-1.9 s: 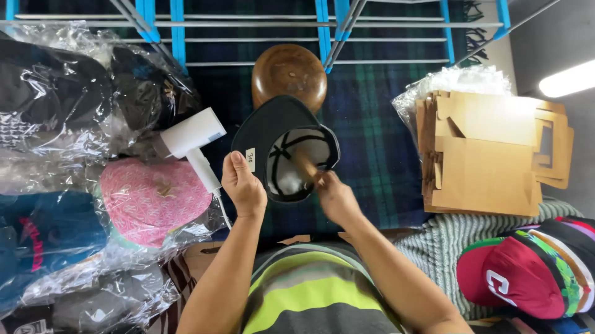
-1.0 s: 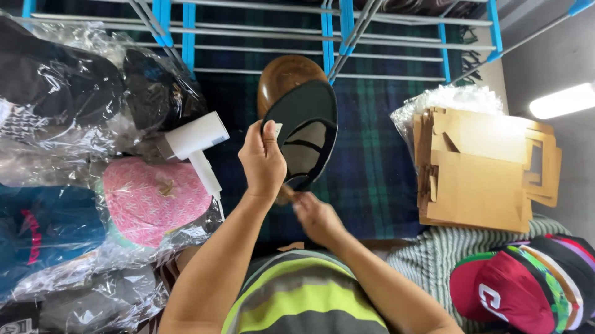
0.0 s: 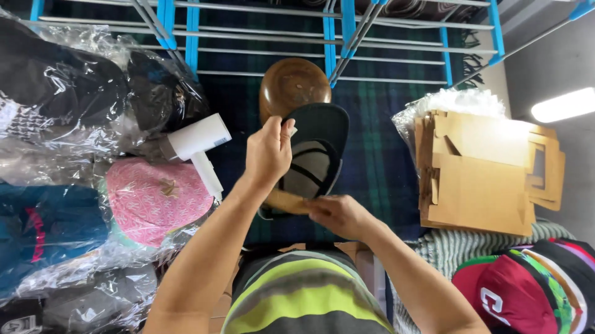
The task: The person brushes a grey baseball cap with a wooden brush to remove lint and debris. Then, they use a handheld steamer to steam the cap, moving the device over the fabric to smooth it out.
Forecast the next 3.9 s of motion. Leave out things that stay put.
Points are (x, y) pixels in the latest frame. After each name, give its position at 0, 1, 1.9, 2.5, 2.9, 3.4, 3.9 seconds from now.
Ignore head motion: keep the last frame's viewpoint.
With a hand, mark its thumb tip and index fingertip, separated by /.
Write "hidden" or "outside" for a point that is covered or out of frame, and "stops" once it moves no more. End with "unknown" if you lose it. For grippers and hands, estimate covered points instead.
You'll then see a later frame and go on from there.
grey baseball cap with black brim: (309, 158) (288, 165) (313, 176) (299, 185) (294, 180) (291, 175) (299, 148)
wooden brush: (293, 203) (360, 165) (375, 156) (351, 159) (347, 160) (359, 159) (359, 145)
left hand: (294, 123)/(287, 128) (236, 170)/(238, 169) (280, 228)/(284, 217) (259, 185)/(260, 174) (247, 178)/(254, 175) (240, 173)/(249, 170) (248, 127)/(250, 119)
right hand: (312, 213)/(307, 208) (369, 193)/(376, 178) (384, 167)/(362, 177) (334, 189)/(338, 169) (330, 178)/(332, 170) (351, 176)/(371, 164) (336, 115)/(335, 103)

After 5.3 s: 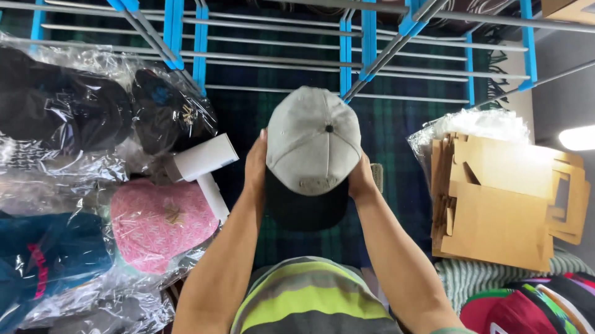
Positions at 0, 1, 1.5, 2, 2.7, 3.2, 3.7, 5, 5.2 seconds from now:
grey baseball cap with black brim: (311, 156) (311, 180) (315, 193) (313, 178) (309, 182) (308, 185) (312, 190) (308, 184) (308, 184)
left hand: (266, 129)/(276, 127) (281, 139)/(279, 128) (289, 145)/(280, 141) (293, 132)/(293, 124) (265, 192)/(261, 185) (271, 211)/(267, 201) (296, 148)/(302, 136) (275, 207)/(273, 203) (272, 206)/(271, 203)
right hand: (341, 167)/(338, 156) (342, 154)/(347, 137) (346, 150)/(344, 135) (340, 136)/(341, 128) (365, 152)/(357, 145) (340, 208)/(344, 195) (337, 145)/(328, 136) (338, 211)/(342, 198) (339, 206)/(342, 193)

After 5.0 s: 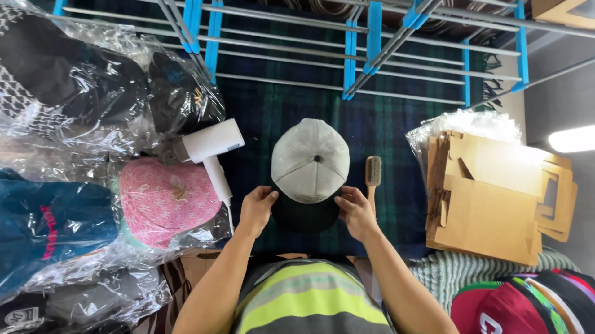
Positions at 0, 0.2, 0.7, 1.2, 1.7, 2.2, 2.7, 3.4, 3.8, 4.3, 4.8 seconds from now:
wooden brush: (373, 181) (373, 181) (373, 181) (383, 169) (378, 150) (340, 123) (343, 132) (372, 114) (378, 99) (366, 98) (359, 146)
left hand: (276, 193)/(274, 190) (274, 191)/(272, 189) (266, 151)/(268, 146) (263, 160)/(253, 152) (271, 179)/(255, 161) (289, 165)/(274, 143) (284, 147)/(277, 129) (284, 139)/(282, 125) (281, 134)/(281, 123) stops
right hand: (336, 199)/(340, 188) (337, 195)/(341, 183) (348, 154)/(343, 149) (362, 168)/(373, 166) (361, 180)/(376, 172) (327, 162)/(321, 150) (335, 181)/(329, 164) (362, 153)/(356, 151) (367, 166)/(367, 154) (360, 151)/(352, 144) (331, 181)/(331, 163)

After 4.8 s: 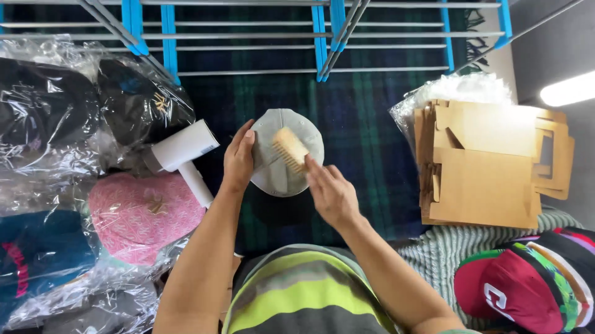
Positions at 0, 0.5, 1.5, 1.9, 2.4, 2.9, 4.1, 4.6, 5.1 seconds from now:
wooden brush: (294, 152) (348, 171) (349, 162) (329, 165) (317, 120) (355, 149) (280, 101) (239, 135) (235, 181)
left hand: (250, 131)/(254, 121) (239, 170)/(235, 161) (258, 195)/(255, 193) (257, 197)/(257, 196) (258, 199)/(259, 200) (260, 206)/(247, 193) (264, 103)/(264, 108) (226, 144)/(230, 143) (226, 190)/(231, 187)
right hand: (309, 176)/(307, 156) (349, 191)/(354, 179) (353, 186)/(358, 175) (331, 181)/(328, 179) (334, 132)/(329, 127) (357, 177)/(360, 171) (316, 152)/(322, 144) (303, 149)/(308, 129) (301, 146)/(310, 121)

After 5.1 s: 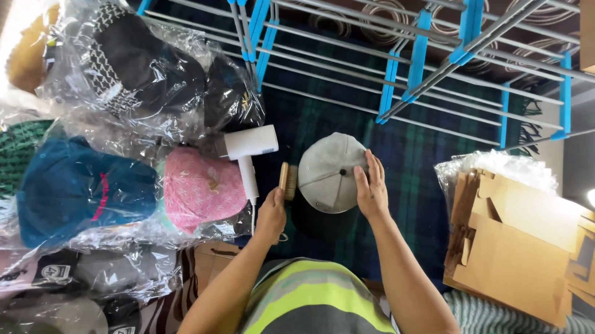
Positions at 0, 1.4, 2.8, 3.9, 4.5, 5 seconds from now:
wooden brush: (286, 183) (298, 131) (325, 179) (317, 237) (358, 220) (371, 208)
left hand: (279, 187)/(279, 188) (286, 147)/(282, 148) (294, 213)/(288, 202) (290, 215)/(290, 212) stops
right hand: (357, 169)/(368, 151) (374, 167)/(373, 157) (332, 208)/(338, 192) (339, 249)/(341, 241) (376, 228)/(378, 222) (368, 227)/(373, 228)

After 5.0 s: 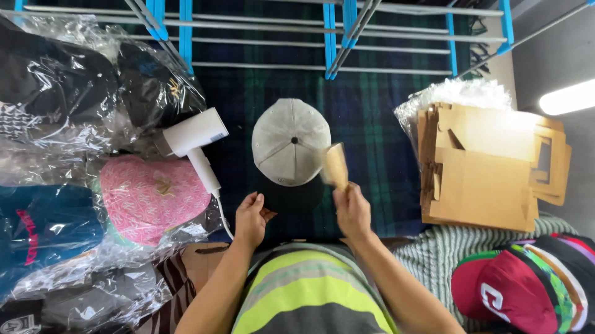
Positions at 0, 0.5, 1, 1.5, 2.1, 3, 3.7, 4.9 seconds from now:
wooden brush: (337, 170) (350, 149) (342, 165) (299, 163) (336, 161) (330, 125) (332, 154) (318, 111)
left hand: (260, 196)/(264, 194) (260, 196)/(265, 194) (260, 196)/(264, 194) (261, 197)/(265, 195) (260, 196)/(264, 193) (258, 195)/(262, 193) (259, 197)/(261, 195) (307, 115)/(311, 106)
right hand: (338, 189)/(343, 189) (350, 169)/(340, 181) (343, 188)/(340, 189) (316, 190)/(320, 171) (338, 176)/(333, 174) (338, 136)/(337, 132) (341, 185)/(345, 166) (324, 172)/(328, 163)

